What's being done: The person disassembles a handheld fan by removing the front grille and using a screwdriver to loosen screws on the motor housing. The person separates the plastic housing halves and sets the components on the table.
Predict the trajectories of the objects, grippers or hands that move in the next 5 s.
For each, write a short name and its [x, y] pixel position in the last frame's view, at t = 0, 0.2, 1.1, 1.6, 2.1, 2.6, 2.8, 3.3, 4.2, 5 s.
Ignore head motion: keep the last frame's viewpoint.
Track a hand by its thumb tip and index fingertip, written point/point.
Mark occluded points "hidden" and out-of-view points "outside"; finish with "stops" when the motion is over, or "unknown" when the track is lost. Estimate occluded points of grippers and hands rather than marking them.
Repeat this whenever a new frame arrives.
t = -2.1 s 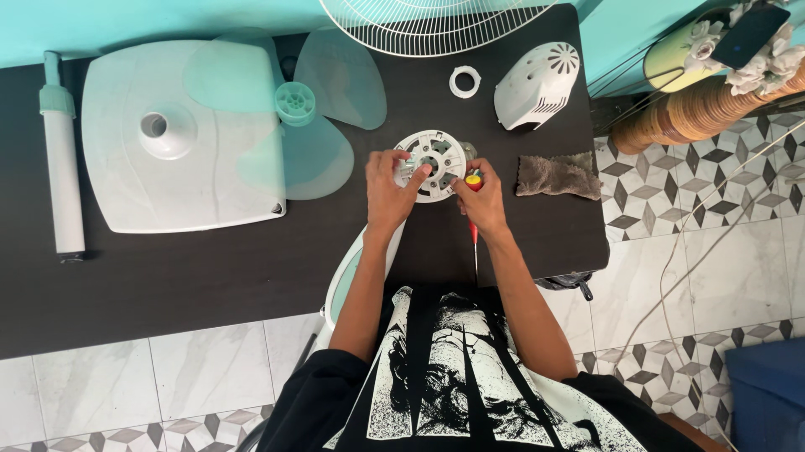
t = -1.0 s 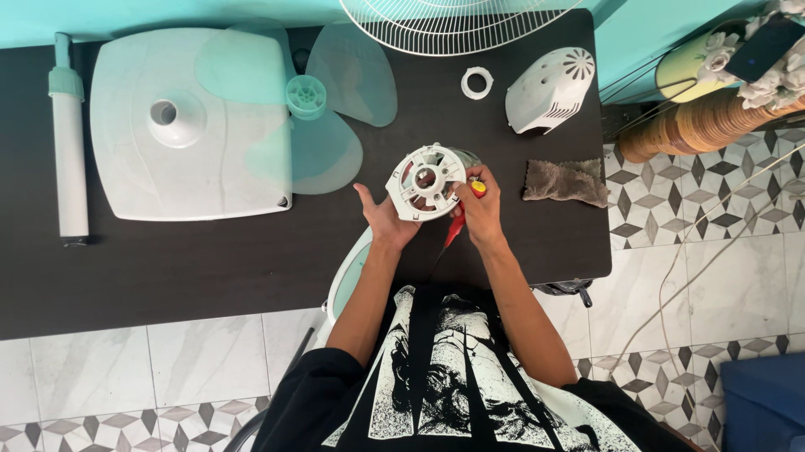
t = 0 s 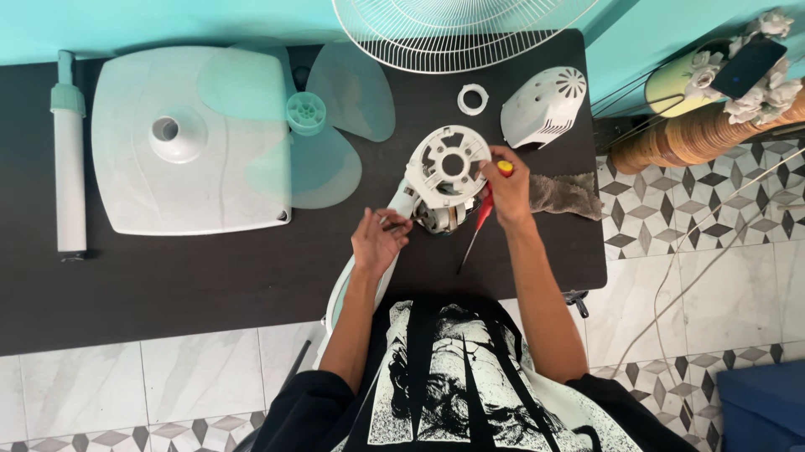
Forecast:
white round slotted motor cover plate: [449, 166] [459, 150] [458, 121] [447, 116] [433, 112] [425, 113] stops
red and yellow screwdriver: [485, 207] [495, 192] [503, 159] [491, 166] [497, 187] [503, 213] [503, 218] [499, 200] [498, 208] [458, 194]
long white fan control housing: [355, 274] [355, 274] [355, 274] [355, 274] [355, 274] [355, 274] [355, 274] [374, 239] [380, 265] [369, 272]
left hand: [365, 208]/[393, 213] [369, 212]/[394, 217] [426, 133]/[422, 118] [418, 131]/[416, 126] [414, 129]/[410, 125] [417, 135]/[406, 129] [412, 148]/[407, 141] [396, 227]/[378, 207] [397, 279]/[352, 243] [372, 313]/[333, 282]
right hand: [482, 161]/[480, 153] [492, 146]/[488, 137] [478, 112]/[476, 103] [472, 120]/[474, 112] [476, 139]/[479, 138] [477, 172]/[479, 168] [482, 178]/[485, 166] [490, 195]/[497, 170] [497, 215]/[500, 203] [422, 219]/[462, 192]

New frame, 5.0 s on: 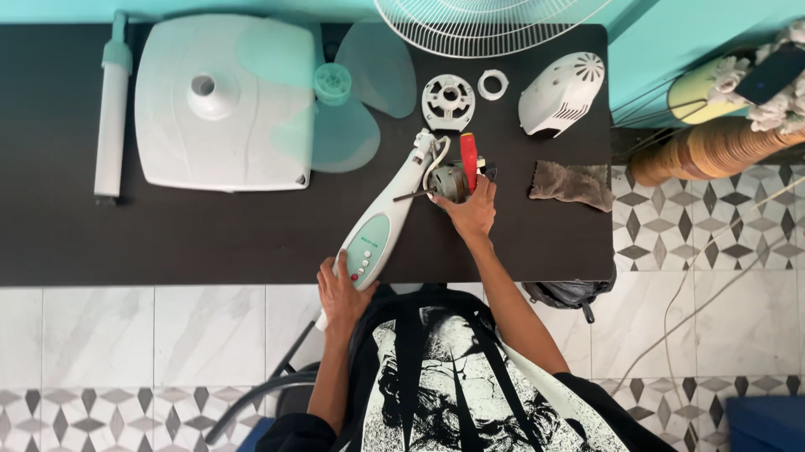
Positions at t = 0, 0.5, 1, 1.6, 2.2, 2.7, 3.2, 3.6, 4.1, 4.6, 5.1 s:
red and yellow screwdriver: [472, 177] [478, 187] [517, 211] [520, 217] [526, 219] [526, 218] [565, 213] [569, 205] [540, 192] [523, 191] [509, 179]
long white fan control housing: [375, 232] [366, 206] [382, 204] [386, 185] [388, 185] [392, 187] [392, 185] [388, 187] [387, 181] stops
grey metal fan motor: [452, 183] [454, 177] [492, 187] [497, 188] [498, 185] [502, 175] [491, 165] stops
left hand: [376, 284]/[342, 249] [348, 263]/[322, 218] [346, 221]/[339, 199] [347, 190]/[336, 175] [365, 187]/[348, 165] [370, 184]/[352, 175] [369, 186]/[350, 175] [364, 187]/[346, 176] [378, 189]/[373, 171] [450, 192]/[453, 154] [448, 189]/[452, 156]
right hand: [434, 199]/[476, 176] [447, 196]/[475, 181] [487, 208]/[508, 204] [485, 215]/[516, 208] [491, 220]/[518, 208] [493, 208]/[529, 199] [556, 213]/[551, 216] [559, 197]/[562, 197] [528, 185]/[539, 183] [510, 182]/[521, 182] [496, 172]/[504, 168]

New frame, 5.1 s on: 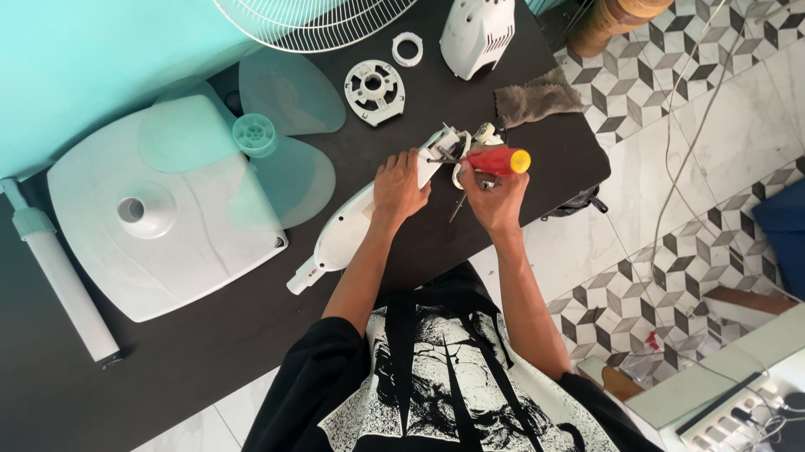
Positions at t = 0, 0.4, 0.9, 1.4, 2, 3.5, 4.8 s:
red and yellow screwdriver: [481, 161] [466, 161] [459, 159] [470, 186] [469, 175] [448, 180] [461, 161]
long white fan control housing: [364, 215] [355, 224] stops
right hand: [464, 161]/[470, 153] [451, 170]/[452, 156] [443, 165]/[449, 159] [474, 166]/[495, 161] [463, 180]/[478, 171] [445, 179]/[479, 158] [465, 167]/[481, 129]

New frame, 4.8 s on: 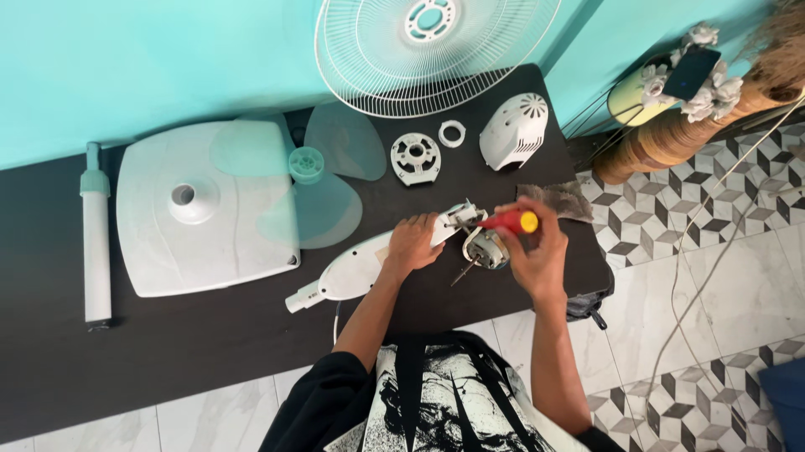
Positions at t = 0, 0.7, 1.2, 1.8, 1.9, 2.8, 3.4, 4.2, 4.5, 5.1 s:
right hand: [499, 228]/[520, 200] [506, 208]/[522, 205] [496, 224]/[511, 192] [503, 220]/[508, 202] [507, 205]/[528, 203] [481, 222]/[505, 202] [490, 226]/[511, 201] [483, 220]/[501, 190] [490, 213]/[504, 200] [488, 220]/[503, 185]

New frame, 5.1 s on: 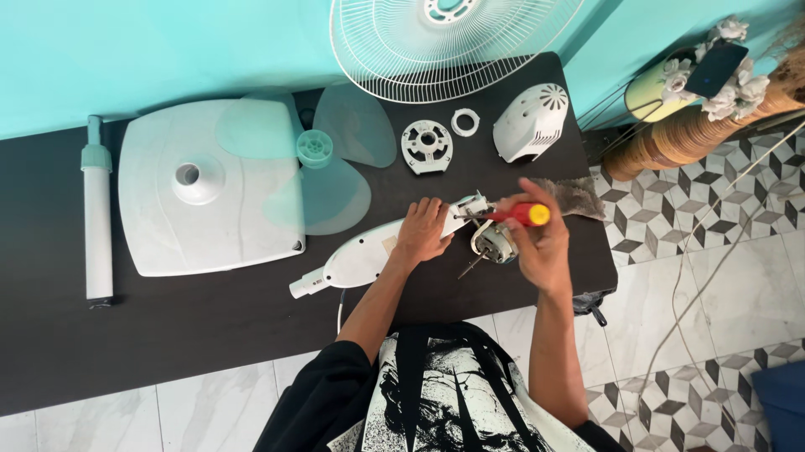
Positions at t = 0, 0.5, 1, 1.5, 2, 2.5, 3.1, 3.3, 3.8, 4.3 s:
red and yellow screwdriver: [507, 215] [506, 217] [487, 232] [494, 214] [504, 220] [509, 220] [496, 211] [503, 214] [505, 223] [510, 224]
right hand: [506, 219]/[525, 184] [502, 205]/[525, 199] [463, 230]/[474, 212] [492, 217]/[515, 188] [505, 205]/[514, 198] [511, 223]/[517, 202] [494, 212]/[517, 194] [503, 218]/[517, 194] [500, 207]/[524, 205] [509, 229]/[538, 199]

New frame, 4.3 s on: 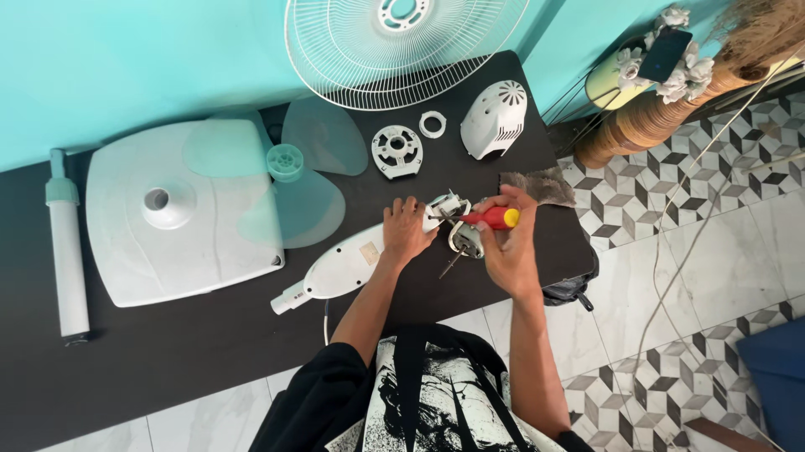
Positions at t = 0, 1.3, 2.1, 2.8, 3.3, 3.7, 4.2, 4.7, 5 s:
red and yellow screwdriver: [481, 217] [474, 219] [469, 212] [463, 218] [467, 218] [462, 211] [463, 217] [477, 219] [474, 225]
right hand: [481, 222]/[504, 190] [473, 209]/[496, 200] [464, 211]/[494, 188] [447, 214]/[478, 187] [460, 203]/[477, 186] [464, 216]/[484, 191] [454, 201]/[478, 202] [480, 218]/[501, 203] [471, 210]/[480, 206]

